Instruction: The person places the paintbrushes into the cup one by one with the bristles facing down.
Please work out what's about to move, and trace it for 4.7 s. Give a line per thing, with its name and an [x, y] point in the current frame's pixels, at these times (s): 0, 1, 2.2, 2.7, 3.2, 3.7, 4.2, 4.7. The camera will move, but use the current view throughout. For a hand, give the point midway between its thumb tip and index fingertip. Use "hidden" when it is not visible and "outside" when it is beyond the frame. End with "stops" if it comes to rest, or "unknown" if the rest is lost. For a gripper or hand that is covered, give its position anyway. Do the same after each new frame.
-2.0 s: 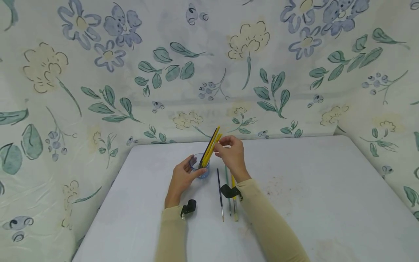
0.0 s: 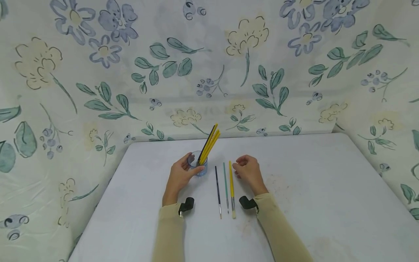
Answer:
wide yellow paintbrush: [232, 189] [232, 189] [237, 190] [235, 186] [233, 182] [231, 179] [229, 175] [226, 163]
right hand: [224, 162] [220, 174] [222, 176] [224, 172] [225, 167] [224, 165] [223, 162] [222, 150]

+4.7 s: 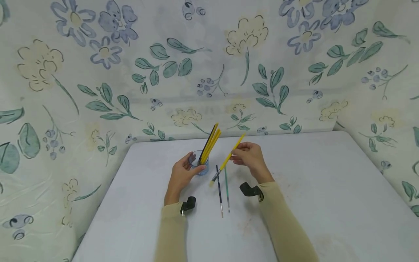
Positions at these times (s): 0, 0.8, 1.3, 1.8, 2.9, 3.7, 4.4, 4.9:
wide yellow paintbrush: [227, 162] [220, 140] [216, 139] [212, 143] [211, 148] stops
right hand: [223, 149] [216, 133] [210, 132] [206, 135] [216, 138] [223, 154] [222, 161] [215, 167]

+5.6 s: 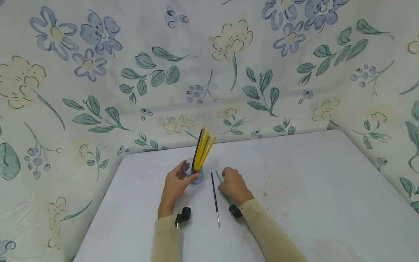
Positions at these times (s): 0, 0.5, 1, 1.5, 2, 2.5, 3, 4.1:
thin teal paintbrush: [225, 194] [228, 194] [229, 192] [226, 185] [222, 177] [221, 168] [217, 163] [207, 148]
right hand: [211, 181] [212, 185] [214, 182] [216, 172] [216, 164] [215, 160] [214, 155] [199, 144]

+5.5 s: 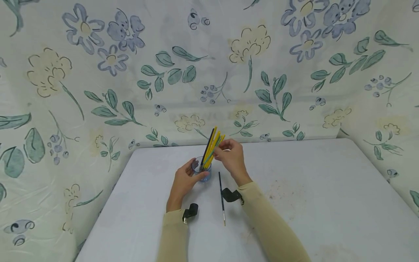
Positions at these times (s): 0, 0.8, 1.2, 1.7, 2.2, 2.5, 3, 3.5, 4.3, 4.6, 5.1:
thin black paintbrush: [222, 198] [222, 198] [222, 198] [222, 198] [222, 198] [222, 198] [223, 199] [228, 200] [225, 190] [224, 186] [223, 178]
right hand: [206, 147] [217, 154] [219, 163] [217, 170] [213, 178] [211, 182] [212, 187] [213, 190] [215, 178] [216, 173] [216, 166]

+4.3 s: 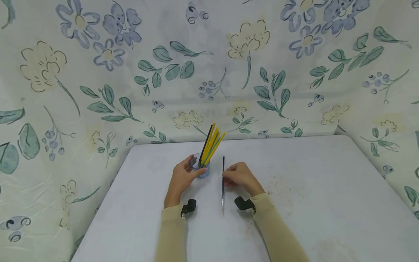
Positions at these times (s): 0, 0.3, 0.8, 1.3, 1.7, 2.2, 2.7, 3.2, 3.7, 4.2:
thin black paintbrush: [223, 186] [222, 182] [221, 174] [220, 165] [218, 153] [217, 146] [213, 145] [211, 147] [209, 149] [209, 150]
right hand: [213, 175] [214, 170] [215, 163] [214, 155] [213, 147] [211, 141] [207, 139] [203, 142] [202, 144] [201, 145]

